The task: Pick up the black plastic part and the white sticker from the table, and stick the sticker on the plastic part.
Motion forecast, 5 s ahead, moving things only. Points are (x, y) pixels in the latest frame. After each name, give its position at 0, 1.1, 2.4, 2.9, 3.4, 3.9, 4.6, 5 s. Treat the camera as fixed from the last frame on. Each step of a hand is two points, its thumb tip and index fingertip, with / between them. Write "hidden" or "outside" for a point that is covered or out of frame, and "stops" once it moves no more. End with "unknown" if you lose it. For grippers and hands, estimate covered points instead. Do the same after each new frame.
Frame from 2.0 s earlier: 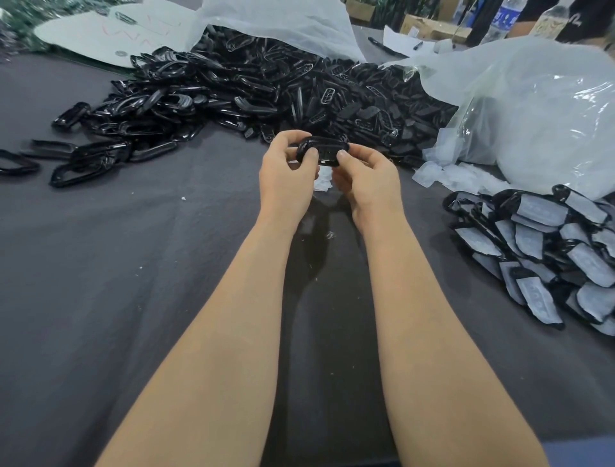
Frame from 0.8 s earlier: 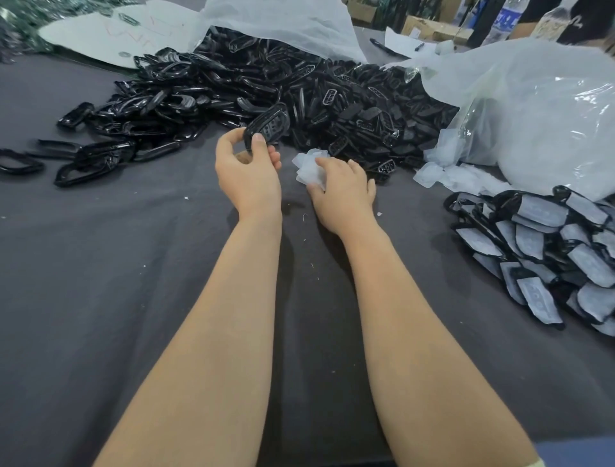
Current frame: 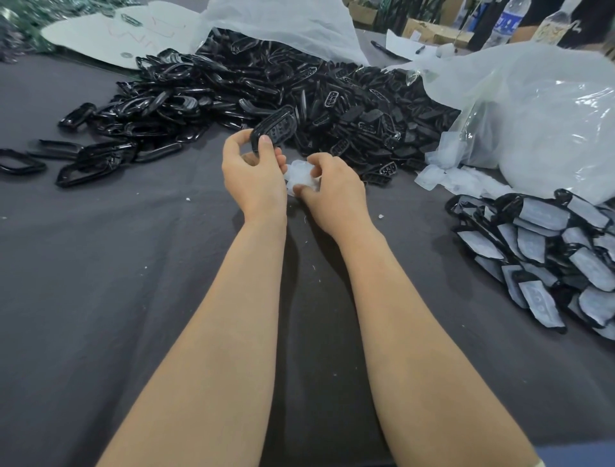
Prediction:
black oval plastic part: (274, 128) (295, 124) (312, 139) (297, 131) (326, 138) (322, 128) (318, 129) (324, 134)
translucent white sticker: (301, 174) (333, 148) (350, 143) (334, 140) (334, 151) (335, 145) (333, 142) (335, 149)
left hand: (260, 140)/(254, 132) (280, 133)/(277, 132) (297, 140)/(299, 142) (282, 139)/(281, 136) (312, 147)/(316, 146) (313, 142)/(321, 140) (306, 143)/(312, 142) (313, 147)/(319, 143)
right hand: (295, 182)/(308, 157) (325, 160)/(333, 154) (362, 142)/(363, 137) (351, 146)/(353, 136) (337, 151)/(342, 137) (334, 152)/(342, 145) (351, 143)/(351, 140) (338, 149)/(342, 141)

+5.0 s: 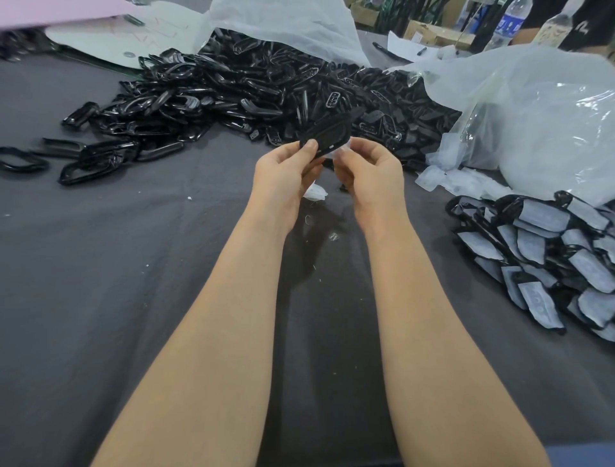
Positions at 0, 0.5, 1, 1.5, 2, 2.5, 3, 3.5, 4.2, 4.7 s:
black oval plastic part: (326, 135) (326, 146) (325, 144) (331, 150) (321, 148) (321, 149) (331, 150) (334, 149) (329, 152) (331, 155)
translucent white sticker: (336, 149) (328, 141) (373, 160) (342, 169) (368, 137) (329, 137) (334, 147) (337, 148) (329, 151) (332, 155)
left hand: (315, 147)/(321, 144) (311, 147)/(312, 146) (310, 147)/(312, 146) (317, 148)/(319, 143) (304, 150)/(303, 140) (307, 150)/(305, 139) (318, 150)/(317, 140) (317, 150)/(322, 141) (317, 148)/(316, 148) (320, 151)/(319, 154)
right hand: (340, 150)/(344, 141) (342, 136)/(344, 136) (388, 165)/(379, 148) (347, 143)/(345, 155) (373, 140)/(387, 124) (346, 136)/(343, 131) (349, 145)/(353, 145) (347, 148)/(345, 146) stops

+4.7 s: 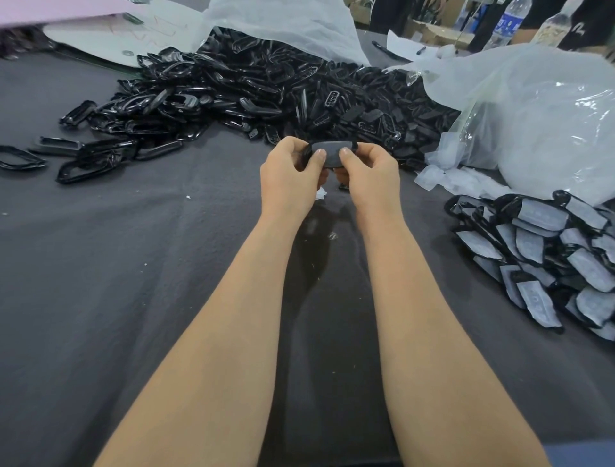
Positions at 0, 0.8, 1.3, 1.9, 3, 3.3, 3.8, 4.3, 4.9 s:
black oval plastic part: (331, 154) (319, 153) (322, 155) (324, 154) (320, 154) (310, 150) (302, 151) (324, 149) (324, 154)
translucent white sticker: (332, 154) (320, 153) (323, 154) (325, 154) (322, 153) (312, 147) (305, 146) (327, 150) (326, 154)
left hand: (319, 150)/(318, 153) (317, 153)/(312, 148) (320, 154)/(313, 149) (319, 151)/(317, 147) (316, 152)/(312, 151) (310, 148)/(305, 147) (301, 145)/(298, 142) (317, 148)/(316, 145) (321, 154)/(317, 147)
right hand: (344, 149)/(342, 146) (335, 151)/(330, 145) (338, 153)/(332, 147) (342, 150)/(336, 147) (338, 149)/(339, 143) (329, 147)/(329, 144) (317, 148)/(315, 150) (341, 145)/(338, 148) (340, 144)/(342, 145)

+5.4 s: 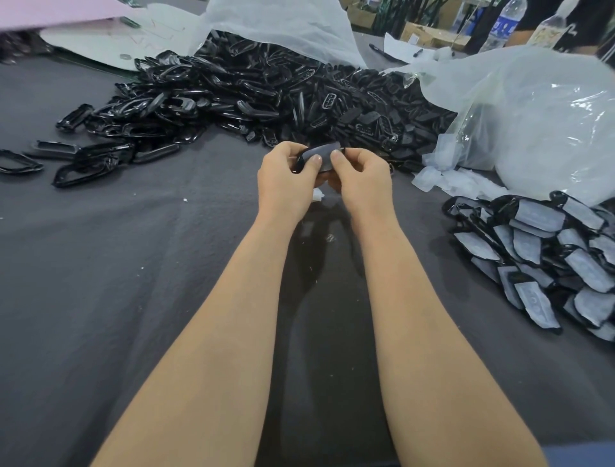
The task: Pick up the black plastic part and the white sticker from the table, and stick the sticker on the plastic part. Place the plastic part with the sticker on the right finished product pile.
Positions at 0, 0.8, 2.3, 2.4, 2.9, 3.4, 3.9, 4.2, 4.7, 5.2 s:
black oval plastic part: (318, 158) (322, 154) (320, 159) (320, 164) (321, 166) (316, 160) (337, 146) (482, 167) (550, 215) hidden
translucent white sticker: (320, 157) (324, 153) (322, 158) (321, 164) (322, 165) (318, 159) (339, 146) (483, 167) (551, 214) hidden
left hand: (316, 157)/(311, 153) (317, 162)/(314, 148) (312, 160)/(322, 152) (311, 161)/(323, 152) (310, 158)/(310, 156) (303, 161)/(298, 143) (318, 148)/(314, 136) (461, 161)/(455, 152) (526, 217)/(521, 182) (449, 160)/(442, 137)
right hand: (335, 152)/(330, 154) (328, 160)/(331, 155) (323, 157)/(328, 155) (331, 158)/(330, 154) (336, 157)/(337, 156) (323, 166)/(333, 154) (356, 142)/(360, 136) (510, 166)/(517, 161) (579, 237)/(583, 230) (497, 188)/(499, 173)

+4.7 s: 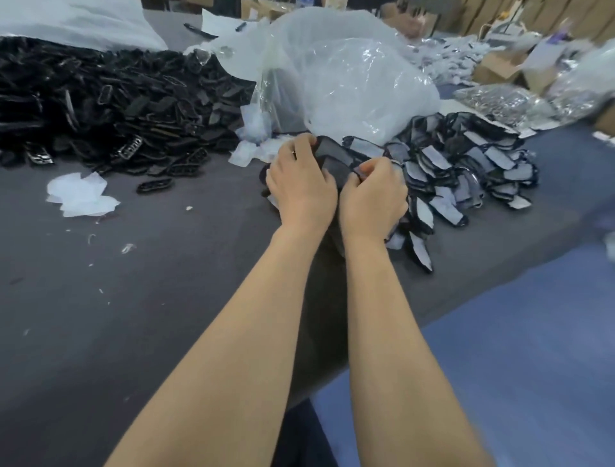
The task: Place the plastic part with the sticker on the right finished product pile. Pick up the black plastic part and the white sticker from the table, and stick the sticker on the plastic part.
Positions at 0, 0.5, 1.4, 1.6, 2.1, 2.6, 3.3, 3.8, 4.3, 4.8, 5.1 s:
black rectangular plastic insert: (155, 186) (155, 186) (155, 186) (155, 186) (155, 186) (151, 184) (112, 156) (117, 151) (119, 158) (117, 157) (109, 157)
glossy black oval plastic frame: hidden hidden hidden hidden outside (44, 199) (47, 198) (47, 198) (47, 198) (36, 199) (11, 184)
small black plastic piece: hidden hidden hidden hidden hidden hidden outside (27, 168) outside outside outside
left hand: (320, 167)/(309, 136) (222, 133)/(210, 110) outside outside outside (41, 200)/(43, 195) outside (31, 174)/(16, 164) (11, 188)/outside (49, 201)/(18, 200) outside/(1, 196)
right hand: (360, 172)/(364, 165) (272, 149)/(271, 133) outside outside (11, 191)/(19, 177) (153, 169)/(150, 158) (130, 162)/(121, 153) (144, 157)/(136, 146) (140, 164)/(134, 155) (141, 163)/(132, 152) (136, 161)/(129, 151)

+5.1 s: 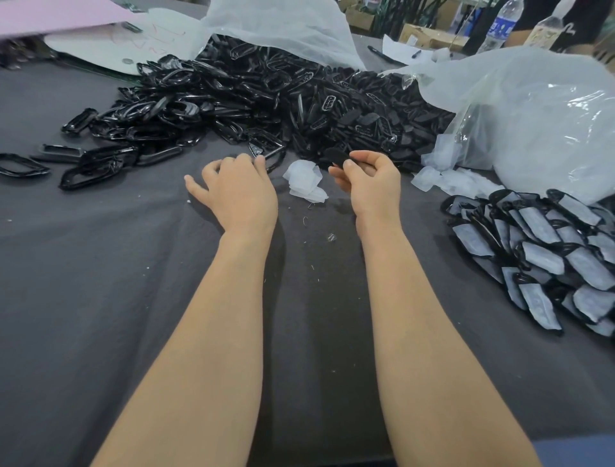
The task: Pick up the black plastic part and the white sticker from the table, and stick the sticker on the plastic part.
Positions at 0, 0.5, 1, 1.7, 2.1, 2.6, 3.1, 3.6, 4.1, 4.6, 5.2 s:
black rectangular plastic insert: (335, 156) (332, 153) (316, 158) (316, 157) (314, 158) (316, 159) (315, 163) (271, 138) (263, 138) (271, 142) (264, 133)
glossy black oval plastic frame: (269, 161) (302, 150) (307, 156) (313, 157) (312, 158) (314, 159) (313, 163) (269, 139) (261, 139) (269, 143) (262, 134)
translucent white sticker: (303, 173) (303, 173) (303, 173) (303, 173) (303, 173) (303, 173) (303, 173) (303, 173) (299, 173) (324, 163) (322, 181)
left hand: (251, 151)/(245, 166) (277, 148)/(290, 150) (291, 143)/(301, 146) (309, 154)/(310, 140) (302, 150)/(308, 141) (299, 153)/(306, 146) (299, 159)/(304, 149) (262, 149)/(258, 134) (253, 150)/(244, 134) (262, 150)/(256, 133) (255, 144)/(247, 125)
right hand: (349, 164)/(351, 155) (344, 154)/(349, 146) (328, 153)/(331, 148) (330, 155)/(335, 147) (328, 157)/(330, 151) (328, 160)/(332, 153) (330, 163)/(332, 157) (342, 158)/(340, 149) (303, 180)/(301, 167) (343, 163)/(340, 164) (323, 177)/(316, 174)

